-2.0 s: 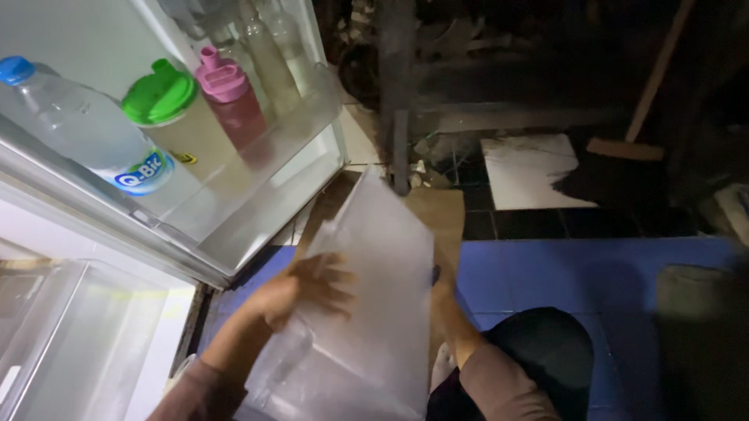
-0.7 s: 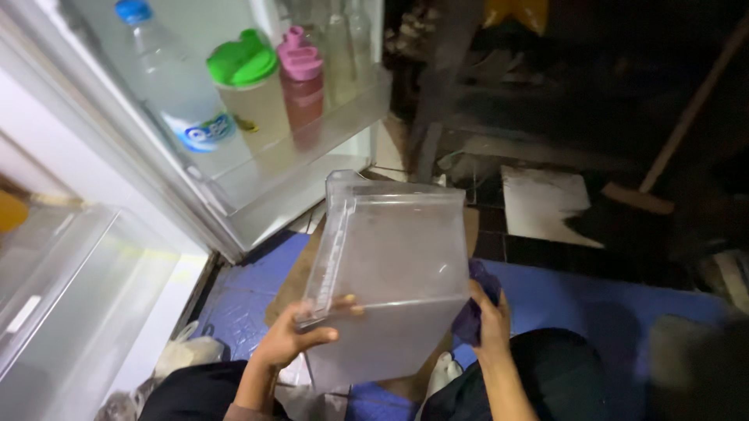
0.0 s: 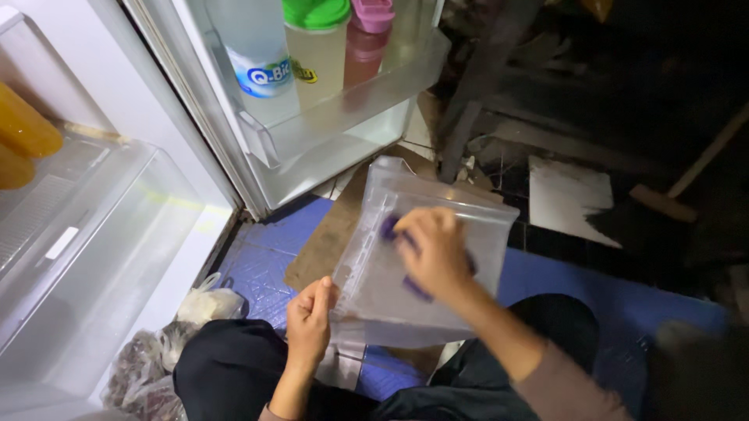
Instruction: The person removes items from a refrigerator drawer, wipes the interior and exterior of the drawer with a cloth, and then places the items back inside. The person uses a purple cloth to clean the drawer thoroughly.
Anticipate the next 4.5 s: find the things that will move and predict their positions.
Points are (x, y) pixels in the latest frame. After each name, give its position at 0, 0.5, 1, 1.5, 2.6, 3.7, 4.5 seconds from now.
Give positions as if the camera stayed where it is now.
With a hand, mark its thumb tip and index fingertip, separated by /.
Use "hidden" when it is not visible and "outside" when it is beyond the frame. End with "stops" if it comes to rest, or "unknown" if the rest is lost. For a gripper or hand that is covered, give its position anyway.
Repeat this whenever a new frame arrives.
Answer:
clear plastic refrigerator drawer: (419, 260) (421, 266) (434, 270) (423, 273) (436, 280) (436, 273) (435, 285)
purple cloth: (410, 251) (485, 257) (330, 313) (371, 256) (396, 182) (477, 291) (537, 260)
left hand: (326, 282)/(330, 307) (326, 286)/(329, 313) (308, 291)/(331, 298) (300, 295)/(323, 291) (373, 285)/(346, 266) (380, 276)/(353, 246) (362, 273)/(347, 244)
right hand: (397, 243)/(396, 228) (483, 252)/(487, 237) (351, 335)/(333, 315) (355, 284)/(339, 269) (398, 189)/(399, 167) (478, 307)/(482, 284) (512, 275)/(527, 239)

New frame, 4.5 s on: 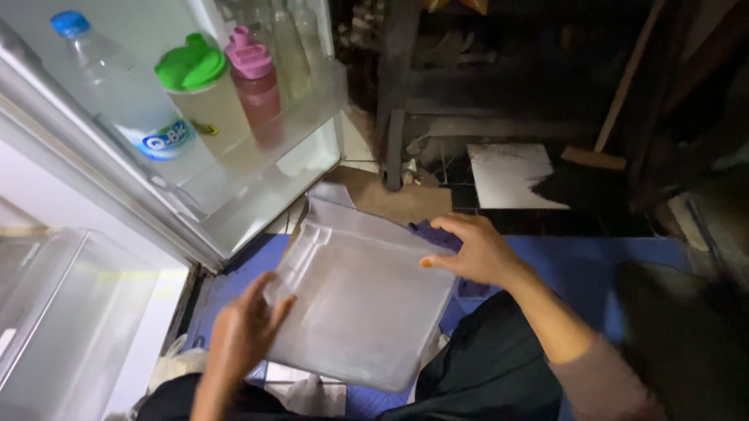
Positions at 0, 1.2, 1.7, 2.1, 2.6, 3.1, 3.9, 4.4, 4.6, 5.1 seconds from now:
clear plastic refrigerator drawer: (360, 292) (320, 326) (327, 314) (333, 301) (342, 310) (316, 320) (274, 314) (275, 319) (274, 310) (282, 303)
purple cloth: (445, 243) (336, 300) (371, 250) (416, 303) (431, 302) (403, 266) (293, 242) (260, 221) (315, 210) (393, 227)
left hand: (290, 301)/(271, 277) (269, 320)/(235, 293) (269, 334)/(229, 304) (300, 299)/(257, 279) (332, 284)/(291, 261) (251, 286)/(231, 307) (181, 307)/(171, 331) (184, 316)/(174, 335) (183, 322)/(178, 333) (200, 302)/(194, 322)
right hand: (425, 264)/(433, 226) (353, 307)/(349, 296) (370, 234)/(369, 231) (405, 278)/(406, 278) (415, 300)/(404, 301) (401, 278)/(397, 270) (303, 270)/(299, 242) (281, 242)/(276, 225) (329, 216)/(326, 213) (396, 208)/(395, 216)

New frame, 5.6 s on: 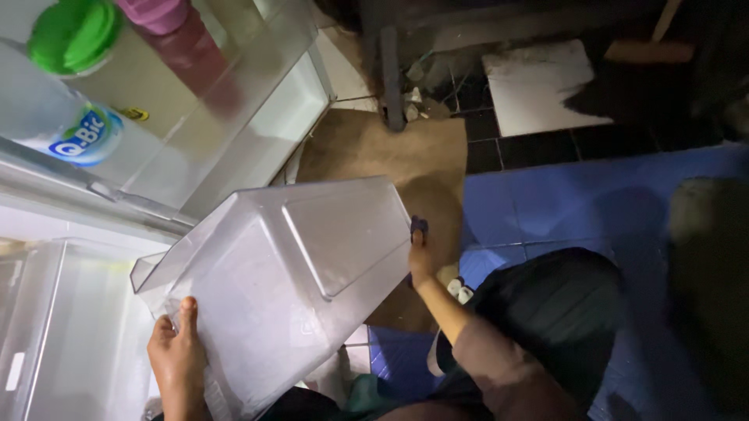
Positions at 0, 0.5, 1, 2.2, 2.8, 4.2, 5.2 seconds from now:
clear plastic refrigerator drawer: (281, 287) (286, 295) (293, 294) (321, 295) (337, 268) (341, 268) (320, 268)
purple cloth: (418, 232) (295, 308) (276, 210) (449, 350) (454, 308) (280, 266) (348, 245)
left hand: (189, 299)/(189, 330) (201, 298)/(194, 312) (207, 297)/(202, 316) (416, 340)/(412, 318) (435, 318)/(434, 298) (259, 287)/(237, 290) (261, 296)/(217, 288)
right hand: (417, 229)/(407, 245) (310, 337)/(298, 304) (280, 239)/(282, 187) (451, 321)/(439, 326) (465, 286)/(454, 269) (283, 275)/(288, 277) (349, 258)/(342, 247)

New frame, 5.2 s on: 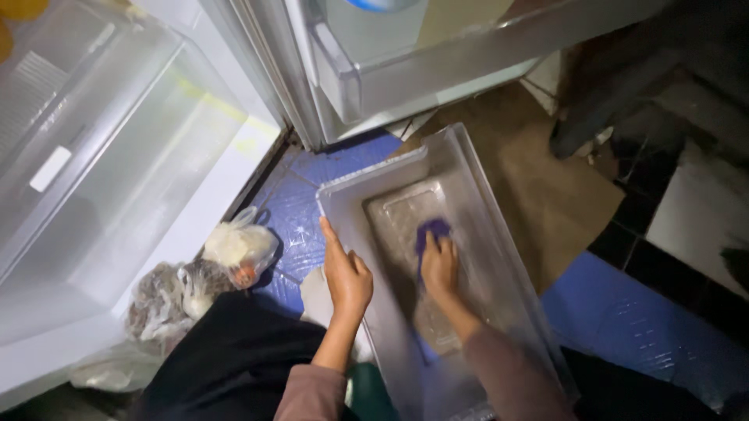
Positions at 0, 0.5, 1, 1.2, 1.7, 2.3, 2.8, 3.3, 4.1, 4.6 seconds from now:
purple cloth: (431, 237) (444, 225) (433, 317) (426, 306) (443, 231) (486, 290) (481, 148) (484, 173) (423, 198) (447, 239)
left hand: (351, 252)/(317, 215) (350, 257)/(316, 222) (349, 258)/(314, 227) (347, 260)/(313, 226) (346, 258)/(309, 225) (350, 256)/(314, 221) (357, 258)/(321, 219) (358, 256)/(321, 218) (359, 259)/(324, 217) (353, 269)/(314, 230)
right hand: (422, 250)/(423, 234) (442, 235)/(443, 226) (426, 338)/(424, 333) (415, 321)/(408, 310) (435, 237)/(445, 242) (487, 284)/(481, 278) (463, 177)/(474, 145) (472, 204)/(475, 177) (417, 218)/(424, 189) (446, 257)/(450, 238)

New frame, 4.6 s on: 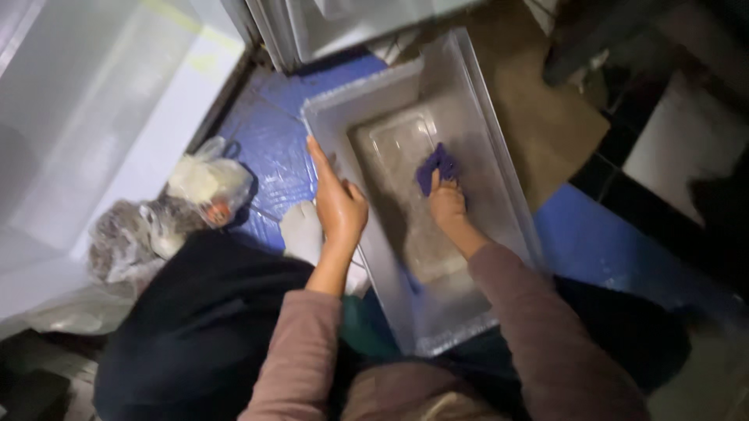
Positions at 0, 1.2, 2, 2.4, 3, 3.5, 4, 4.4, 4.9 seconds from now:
clear plastic refrigerator drawer: (421, 196) (426, 214) (398, 242) (474, 286) outside (612, 367) (545, 256) (562, 310) outside
purple cloth: (437, 171) (506, 258) (466, 245) (519, 312) outside outside outside outside (601, 272)
left hand: (344, 187)/(305, 142) (352, 183)/(311, 150) (467, 215)/(438, 200) (481, 241)/(480, 228) outside/(629, 327) (460, 389)/(480, 215) (373, 299)/(401, 182) (396, 341)/(413, 175) outside/(650, 367)
right hand: (434, 189)/(439, 170) (533, 277)/(513, 257) (443, 246)/(449, 229) (505, 310)/(511, 276) outside outside outside outside/(716, 161) (563, 404)/(550, 371)

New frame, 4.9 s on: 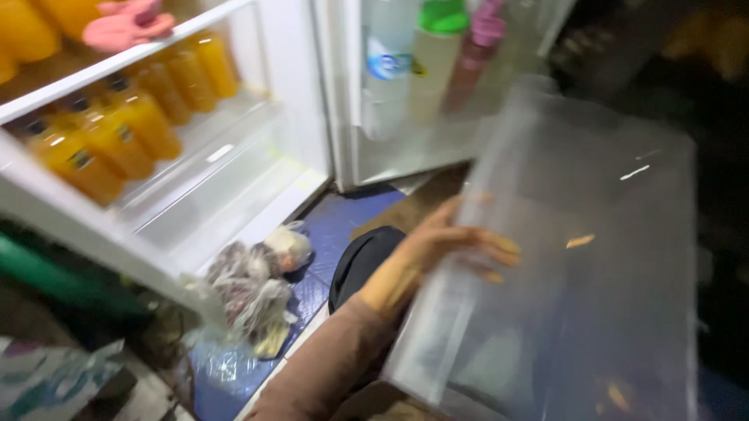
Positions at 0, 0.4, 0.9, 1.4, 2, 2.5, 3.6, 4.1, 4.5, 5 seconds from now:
clear plastic refrigerator drawer: (562, 269) (532, 273) (377, 288) (269, 262) (280, 227) (300, 225) (301, 211) (300, 198) (302, 213) (293, 203)
purple cloth: (537, 255) (491, 317) (433, 397) (368, 359) (342, 289) (343, 277) (319, 199) (317, 193) (317, 192) (303, 194)
clear plastic bags of dark food: (248, 292) (248, 292) (248, 292) (248, 292) (248, 292) (248, 292) (248, 292) (264, 323) (273, 340) (313, 333)
left hand: (474, 230)/(489, 195) (586, 243)/(565, 180) (406, 272)/(412, 217) (279, 328)/(286, 254) (294, 292)/(310, 241) (298, 283)/(307, 240) (171, 314)/(175, 303) (248, 291)/(214, 288) (275, 313)/(272, 314) (299, 317)/(297, 312)
right hand: (554, 385)/(546, 373) (503, 367)/(496, 359) (434, 368)/(426, 381) (356, 322)/(350, 348) (345, 208)/(321, 243) (348, 225)/(344, 245) (316, 164)/(315, 171) (316, 160)/(316, 168) (318, 159)/(315, 167) (308, 165)/(305, 168)

